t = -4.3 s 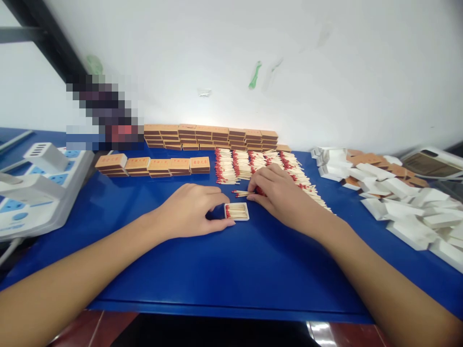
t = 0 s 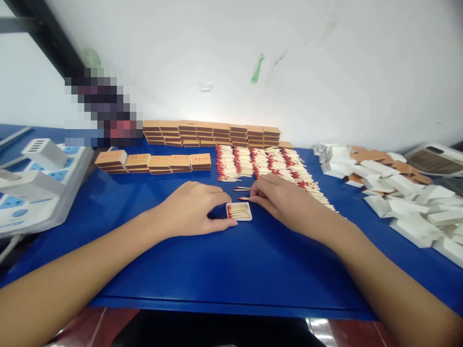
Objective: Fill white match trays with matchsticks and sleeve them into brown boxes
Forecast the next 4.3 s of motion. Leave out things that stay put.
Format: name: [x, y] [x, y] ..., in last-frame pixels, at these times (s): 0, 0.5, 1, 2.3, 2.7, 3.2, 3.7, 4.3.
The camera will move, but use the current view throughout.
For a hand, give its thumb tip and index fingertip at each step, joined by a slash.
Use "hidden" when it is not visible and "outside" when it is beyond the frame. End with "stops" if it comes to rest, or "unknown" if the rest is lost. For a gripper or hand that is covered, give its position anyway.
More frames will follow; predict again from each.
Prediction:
red-tipped matchstick: [245, 199] [238, 205] hidden hidden hidden hidden hidden hidden
red-tipped matchstick: [242, 190] [242, 190] [242, 190] [237, 198] [234, 202] hidden hidden hidden
red-tipped matchstick: [244, 187] [244, 187] [244, 187] hidden hidden [241, 187] [231, 186] [235, 199]
left hand: [234, 221]/[228, 211] [234, 221]/[225, 211] [234, 221]/[226, 210] [232, 213]/[223, 205] [234, 214]/[216, 209] [234, 220]/[227, 210] [234, 224]/[228, 213] [233, 213]/[219, 208]
right hand: [254, 196]/[256, 202] [246, 205]/[248, 211] [245, 202]/[245, 208] [246, 192]/[248, 198] [240, 198]/[239, 204] [244, 187]/[241, 191] [235, 185]/[237, 189] [240, 199]/[242, 204]

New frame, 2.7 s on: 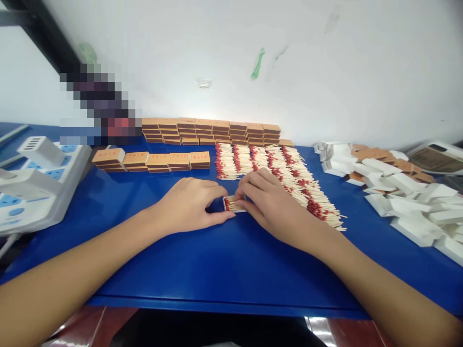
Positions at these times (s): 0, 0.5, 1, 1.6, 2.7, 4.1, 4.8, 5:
white match tray: [235, 204] [239, 209] [240, 214] [235, 203] [238, 205] [241, 215] stops
red-tipped matchstick: hidden [240, 186] [230, 184] [234, 198] hidden hidden hidden hidden
red-tipped matchstick: hidden hidden hidden hidden hidden [251, 198] [240, 214] [240, 215]
left hand: [233, 213]/[215, 208] [233, 219]/[227, 209] [233, 223]/[227, 212] [232, 212]/[218, 207] [232, 215]/[229, 203] [235, 223]/[229, 213] stops
right hand: [239, 197]/[238, 203] [243, 186]/[241, 190] [234, 183]/[236, 188] [239, 198]/[241, 203] unknown

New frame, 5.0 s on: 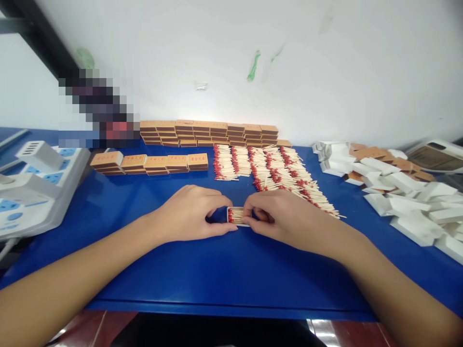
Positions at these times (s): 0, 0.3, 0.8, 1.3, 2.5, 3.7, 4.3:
white match tray: [238, 217] [238, 217] [239, 217] [239, 216] [239, 218] [236, 208] [236, 207]
left hand: [236, 227]/[230, 215] [236, 226]/[230, 215] [235, 226]/[228, 215] [235, 226]/[229, 215] [235, 228]/[229, 215] [233, 217]/[226, 206] [232, 216]/[226, 205]
right hand: [250, 218]/[253, 225] [249, 216]/[251, 222] [251, 212]/[247, 218] [246, 218]/[252, 224] [242, 217]/[243, 223] [278, 195]/[281, 199] [277, 196]/[281, 199]

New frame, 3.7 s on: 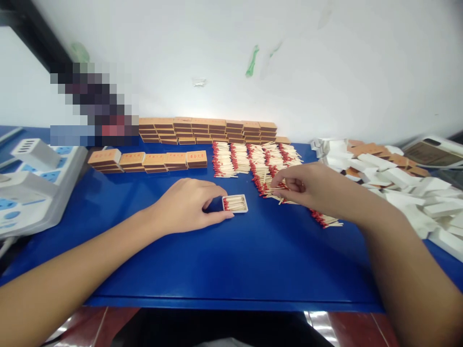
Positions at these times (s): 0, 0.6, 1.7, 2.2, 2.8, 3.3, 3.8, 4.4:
red-tipped matchstick: [273, 189] [273, 187] [236, 204] hidden hidden hidden hidden hidden
red-tipped matchstick: hidden [271, 205] hidden hidden [271, 206] [233, 210] hidden hidden
right hand: [277, 191]/[280, 196] [276, 193]/[280, 195] [246, 205]/[242, 208] [251, 204]/[246, 207] [269, 210]/[280, 211] [239, 211]/[241, 216] [283, 202]/[284, 205] [272, 192]/[280, 197]

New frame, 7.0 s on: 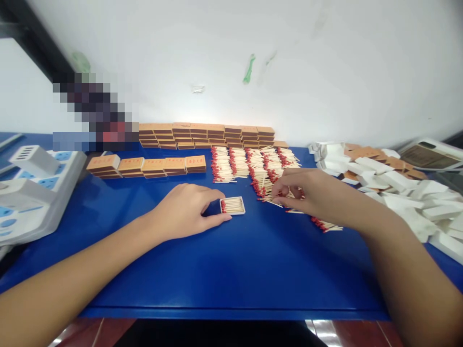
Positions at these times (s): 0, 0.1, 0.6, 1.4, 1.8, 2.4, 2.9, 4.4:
red-tipped matchstick: [273, 202] [269, 199] [264, 196] [233, 213] hidden hidden hidden hidden
right hand: [273, 198]/[276, 202] [268, 200]/[272, 204] [264, 196]/[272, 202] [242, 214]/[237, 219] [250, 219]/[231, 223] [252, 218]/[231, 222] [254, 219]/[226, 218] [335, 133]/[331, 138]

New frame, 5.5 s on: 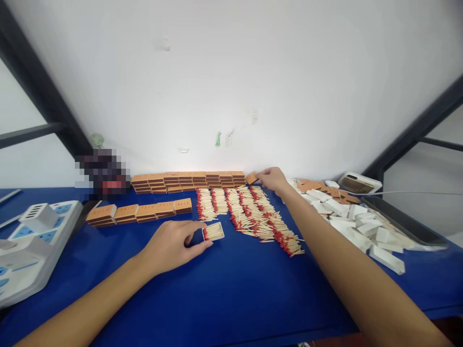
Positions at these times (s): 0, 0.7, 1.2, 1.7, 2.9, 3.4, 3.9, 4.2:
white match tray: [213, 232] [210, 220] [210, 220] [210, 220] hidden hidden hidden hidden
brown matchbox sleeve: [252, 178] [226, 213] [226, 214] [227, 213] [210, 224] [122, 207] [130, 208] [126, 210]
left hand: [209, 242]/[207, 229] [207, 232]/[203, 216] [207, 232]/[203, 216] [209, 233]/[204, 217] [206, 234]/[207, 213] [121, 209]/[115, 197] [139, 214]/[127, 193] [190, 207]/[188, 207]
right hand: [255, 173]/[258, 174] [232, 204]/[234, 217] [231, 207]/[231, 202] [226, 215]/[226, 200] [225, 222]/[214, 208] [225, 224]/[216, 224] [228, 220]/[223, 224] [234, 213]/[237, 219]

